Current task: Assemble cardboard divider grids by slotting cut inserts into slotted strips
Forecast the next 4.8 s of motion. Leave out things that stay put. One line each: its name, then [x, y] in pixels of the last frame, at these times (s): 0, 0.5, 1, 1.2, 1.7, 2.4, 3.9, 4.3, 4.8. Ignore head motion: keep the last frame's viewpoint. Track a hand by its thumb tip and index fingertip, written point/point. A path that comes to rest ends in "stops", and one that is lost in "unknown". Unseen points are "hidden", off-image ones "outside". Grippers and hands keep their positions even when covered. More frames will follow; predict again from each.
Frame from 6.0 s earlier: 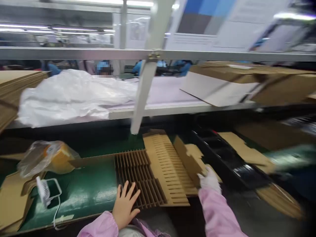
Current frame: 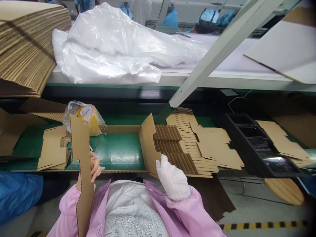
notched cardboard insert: [84, 171] [81, 174] [83, 175] [83, 175] [83, 175] [84, 177] [119, 150] [146, 142] [153, 147]
left hand: [86, 161]/[95, 159] [84, 164]/[93, 162] [86, 165]/[94, 163] [85, 166]/[94, 163] [86, 165]/[95, 162] [87, 165]/[96, 162] [109, 147]/[111, 149] [123, 153]/[121, 143] [142, 175]/[144, 174]
right hand: [160, 160]/[165, 158] [157, 161]/[162, 158] [156, 161]/[160, 158] [155, 162]/[159, 159] [155, 160]/[157, 153] [153, 157]/[155, 152] [145, 157]/[139, 149] [161, 164]/[161, 160] [168, 178]/[165, 170]

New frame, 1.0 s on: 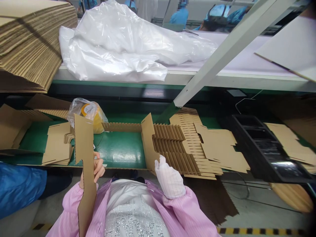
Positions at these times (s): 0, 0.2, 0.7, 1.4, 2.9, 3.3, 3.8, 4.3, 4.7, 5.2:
notched cardboard insert: [86, 170] [86, 170] [86, 170] [87, 172] [122, 147] [149, 140] [156, 146] [153, 147] [147, 143] [147, 147]
left hand: [89, 161]/[98, 159] [88, 161]/[97, 159] [89, 161]/[98, 158] [90, 160]/[99, 158] [112, 144]/[113, 146] [125, 150]/[124, 141] [144, 174]/[146, 173] [142, 172]/[143, 173] stops
right hand: [159, 160]/[162, 157] [158, 161]/[161, 158] [158, 158]/[160, 152] [155, 156]/[158, 151] [147, 156]/[142, 147] [163, 163]/[163, 159] [171, 177]/[167, 169] [160, 173]/[163, 166] [153, 167]/[157, 162] [153, 173]/[156, 167]

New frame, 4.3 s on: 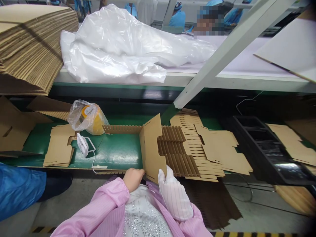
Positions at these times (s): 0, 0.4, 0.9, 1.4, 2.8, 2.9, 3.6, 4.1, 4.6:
notched cardboard insert: [153, 149] [147, 145] [147, 148] [147, 148] [143, 148] [142, 149] [143, 152] [142, 158] [143, 148]
left hand: [143, 174]/[143, 175] [143, 174]/[143, 175] [143, 174]/[142, 175] [142, 174]/[142, 176] [142, 174]/[141, 176] [142, 174]/[141, 176] [142, 176]/[141, 177] [142, 176]/[141, 178] [143, 162]/[144, 156]
right hand: [161, 175]/[164, 168] [154, 169]/[157, 164] [154, 175]/[156, 169] [154, 172]/[157, 168] [145, 160]/[146, 151] [143, 149]/[149, 141] [144, 132]/[148, 123] [142, 135]/[144, 125] [150, 129]/[151, 123]

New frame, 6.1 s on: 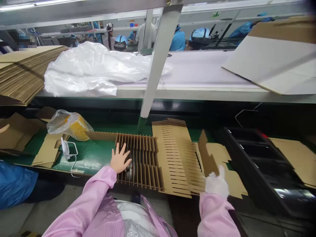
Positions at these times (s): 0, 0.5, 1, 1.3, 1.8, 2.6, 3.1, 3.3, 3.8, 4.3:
notched cardboard insert: [207, 157] [181, 172] [134, 161] [109, 155] stops
left hand: [130, 159]/[130, 153] [100, 157]/[104, 156] [98, 176]/[103, 173] [98, 175]/[102, 175] [98, 175]/[101, 176] [97, 176]/[101, 177] stops
right hand: [210, 173]/[215, 167] [181, 203]/[182, 192] unknown

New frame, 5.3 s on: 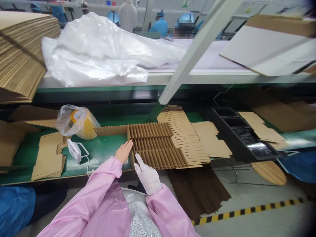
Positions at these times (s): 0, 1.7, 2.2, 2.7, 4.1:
notched cardboard insert: [210, 140] [244, 151] [194, 147] [143, 154] [131, 145]
left hand: [125, 149]/[133, 143] [125, 157]/[131, 142] [124, 163]/[129, 156] [126, 174]/[130, 164] [129, 173]/[130, 174]
right hand: [136, 163]/[137, 154] [240, 176]/[231, 162] [180, 178]/[176, 180] [162, 181]/[157, 185] [138, 168]/[141, 160]

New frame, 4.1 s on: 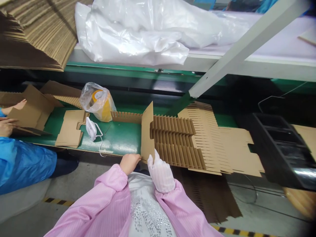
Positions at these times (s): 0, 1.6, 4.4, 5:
notched cardboard insert: [147, 133] [142, 128] hidden hidden
notched cardboard insert: [237, 151] [237, 151] [162, 142] [146, 136]
left hand: [140, 159]/[140, 161] [144, 141]/[145, 124] [137, 159]/[137, 159] [136, 161]/[136, 162]

